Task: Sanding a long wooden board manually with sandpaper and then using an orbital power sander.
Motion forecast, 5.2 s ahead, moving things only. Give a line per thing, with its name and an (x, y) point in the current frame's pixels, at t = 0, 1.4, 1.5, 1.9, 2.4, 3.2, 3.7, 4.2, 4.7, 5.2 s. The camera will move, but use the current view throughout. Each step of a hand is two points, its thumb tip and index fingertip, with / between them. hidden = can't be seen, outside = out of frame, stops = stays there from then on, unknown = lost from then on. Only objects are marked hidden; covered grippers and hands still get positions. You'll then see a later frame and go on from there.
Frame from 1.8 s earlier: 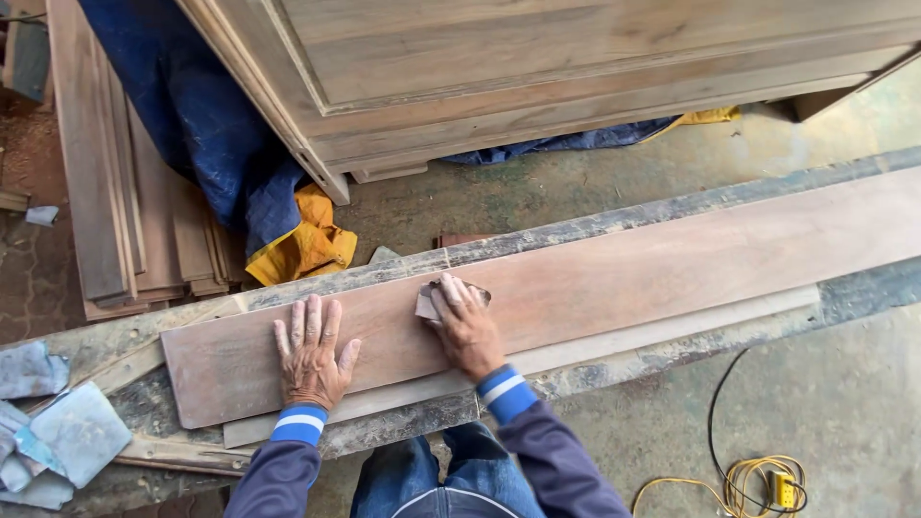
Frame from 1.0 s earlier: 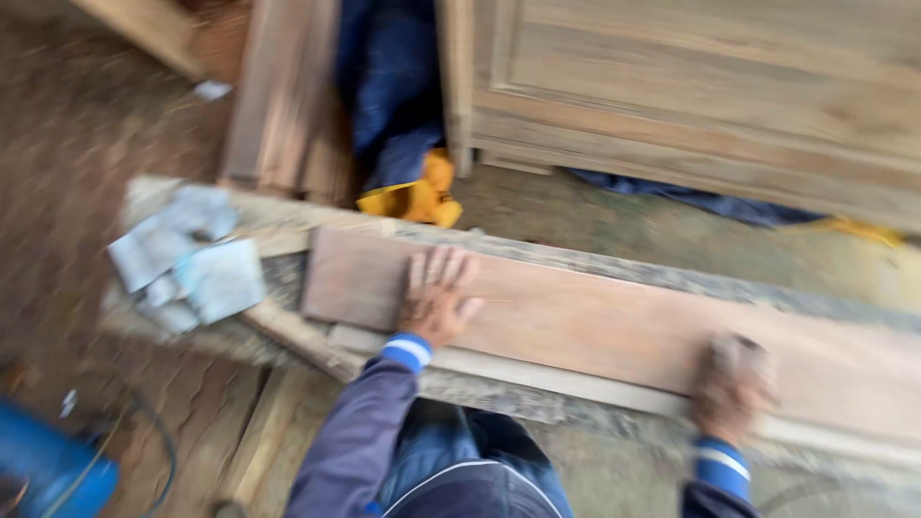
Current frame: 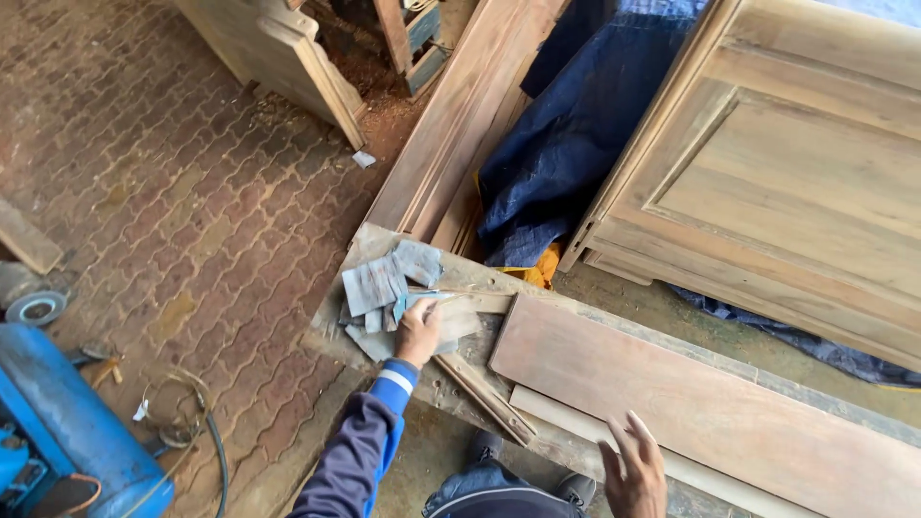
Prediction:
left hand: (441, 311)/(440, 304) outside outside outside outside outside outside outside outside outside
right hand: (600, 447)/(611, 422) outside outside outside outside outside outside outside outside outside

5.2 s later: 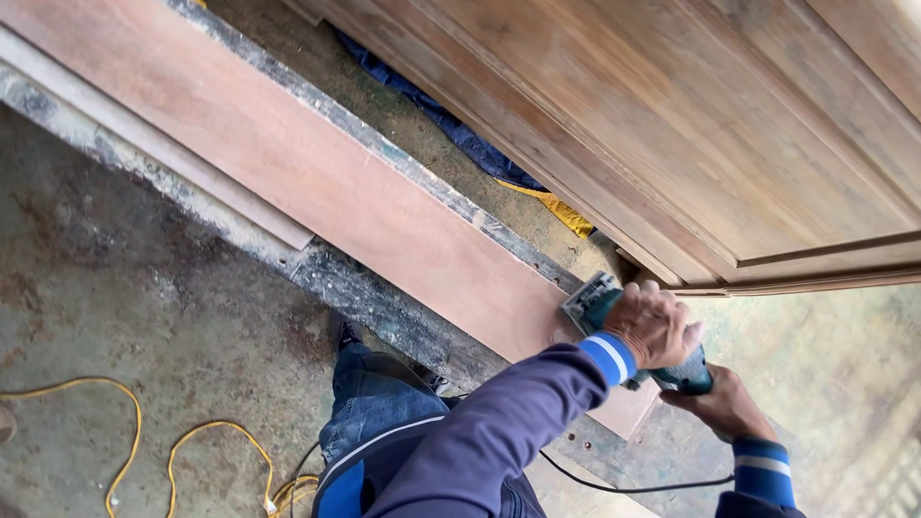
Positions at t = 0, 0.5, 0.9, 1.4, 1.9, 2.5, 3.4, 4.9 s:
teal orbital power sander: (638, 340) (611, 322) (516, 285) (399, 230) (326, 172) (362, 177) (306, 239) outside
left hand: (698, 325)/(665, 318) (654, 303)/(630, 295) (532, 251)/(514, 252) (395, 174)/(385, 182) (311, 107)/(306, 111) (367, 138)/(354, 104) (273, 213)/(251, 182) outside
right hand: (665, 397)/(677, 386) (639, 372)/(650, 359) (543, 328)/(559, 308) (427, 267)/(442, 255) (346, 214)/(369, 207) (377, 218)/(401, 215) (335, 277)/(360, 262) outside

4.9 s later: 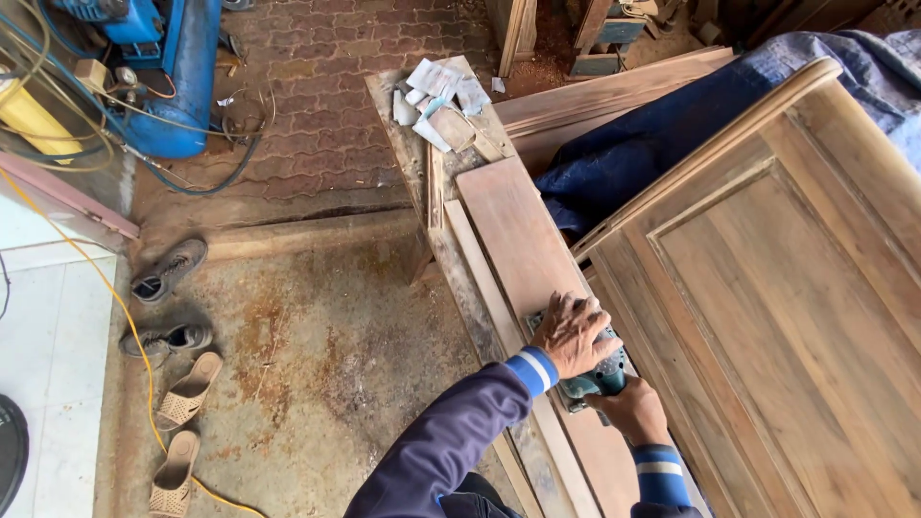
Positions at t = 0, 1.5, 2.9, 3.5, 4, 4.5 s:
teal orbital power sander: (583, 364) (498, 128) (569, 303) (475, 157) (479, 87) (524, 81)
left hand: (618, 340)/(606, 309) (528, 81)/(512, 98) (609, 271)/(583, 276) (498, 118)/(478, 133) (502, 39)/(488, 53) (552, 38)/(537, 48)
right hand: (588, 398)/(606, 396) (498, 162)/(516, 160) (563, 358)/(584, 359) (469, 188)/(490, 189) (480, 125)/(501, 124) (515, 117)/(534, 120)

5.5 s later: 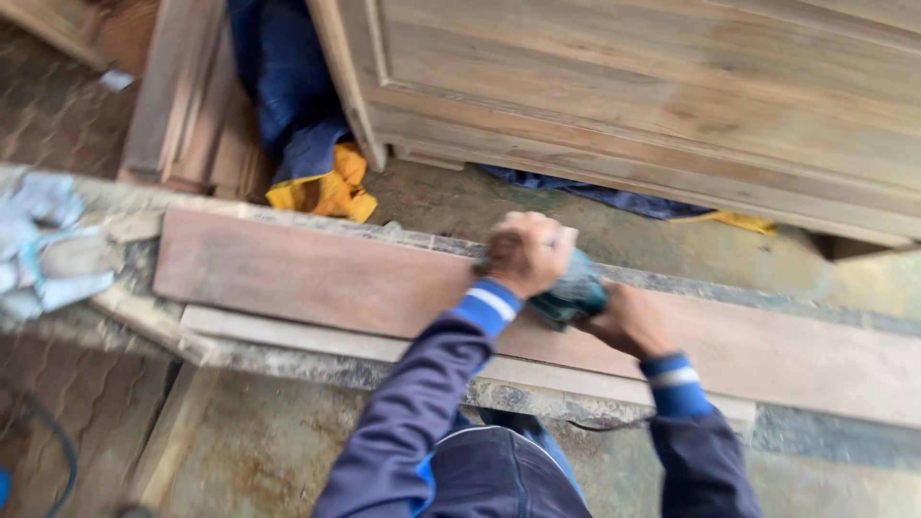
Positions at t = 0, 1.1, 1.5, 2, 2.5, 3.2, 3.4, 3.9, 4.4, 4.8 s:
teal orbital power sander: (554, 282) (592, 305) (435, 270) (329, 258) (484, 328) (754, 402) (731, 396) (653, 386) (771, 352) (891, 370)
left hand: (570, 232)/(554, 242) (611, 274)/(584, 279) (420, 222)/(414, 235) (307, 216)/(307, 230) (474, 296)/(468, 301) (790, 382)/(763, 374) (770, 382)/(741, 374) (658, 360)/(646, 360) (789, 315)/(768, 321) outside/(907, 346)
right hand: (573, 322)/(592, 309) (627, 342)/(645, 326) (471, 299)/(488, 280) (365, 291)/(381, 265) (512, 359)/(521, 336) (776, 443)/(790, 422) (757, 435)/(773, 416) (677, 412)/(681, 385) (787, 384)/(787, 359) (918, 410)/outside

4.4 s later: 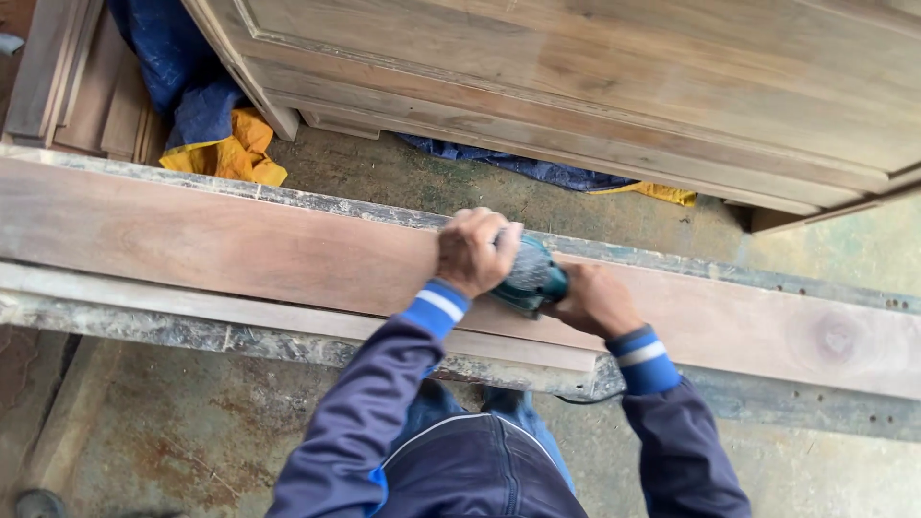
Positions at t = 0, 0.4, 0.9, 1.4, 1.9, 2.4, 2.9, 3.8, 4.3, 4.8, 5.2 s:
teal orbital power sander: (518, 272) (662, 295) (634, 275) (630, 272) (629, 271) (549, 255) (450, 247) (742, 290) (811, 301) (662, 308) (542, 319)
left hand: (515, 226)/(504, 236) (686, 258)/(661, 265) (649, 239)/(627, 245) (644, 240)/(621, 244) (655, 225)/(625, 238) (556, 199)/(535, 219) (453, 196)/(437, 208) (594, 334)/(580, 287) (596, 334)/(582, 287) (580, 296)/(564, 277) (526, 309)/(503, 279)
right hand: (542, 307)/(552, 283) (695, 339)/(710, 321) (672, 312)/(687, 293) (667, 308)/(686, 291) (666, 307)/(684, 287) (586, 287)/(595, 266) (496, 276)/(497, 258) (772, 342)/(783, 333) (827, 353)/(841, 355) (701, 361)/(710, 342) (581, 359)/(584, 331)

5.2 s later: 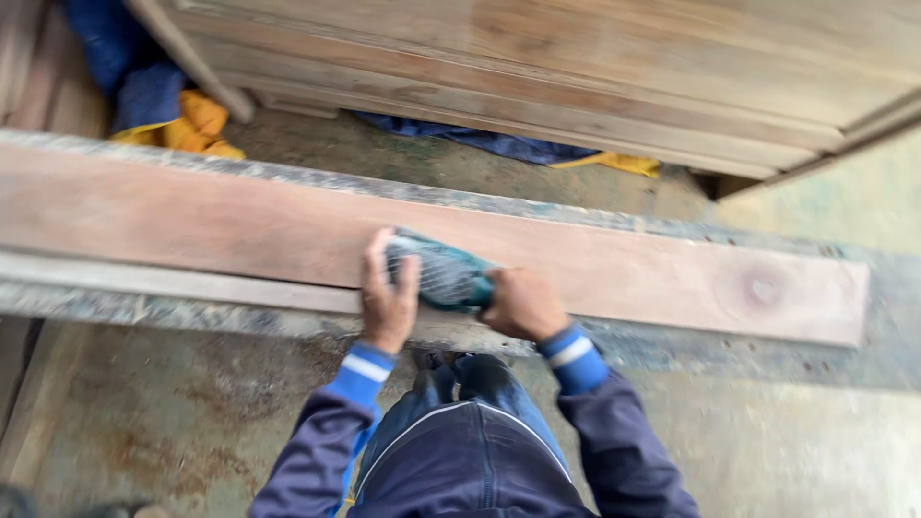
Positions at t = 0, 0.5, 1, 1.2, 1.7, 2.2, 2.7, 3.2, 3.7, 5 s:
teal orbital power sander: (435, 272) (500, 294) (721, 307) (790, 299) (757, 265) (837, 282) (823, 300) (785, 274) (879, 295) outside
left hand: (410, 259)/(390, 231) (492, 291)/(468, 256) (754, 294)/(721, 283) (841, 283)/(805, 271) (789, 243)/(761, 237) (877, 269)/(870, 237) (865, 288)/(861, 260) (814, 254)/(811, 228) (918, 277)/(909, 253) outside
right hand: (480, 313)/(487, 285) (548, 327)/(543, 299) (742, 352)/(747, 327) (802, 349)/(812, 329) (776, 312)/(784, 291) (839, 335)/(849, 321) (820, 350)/(834, 345) (785, 320)/(798, 315) (880, 347)/(889, 333) outside

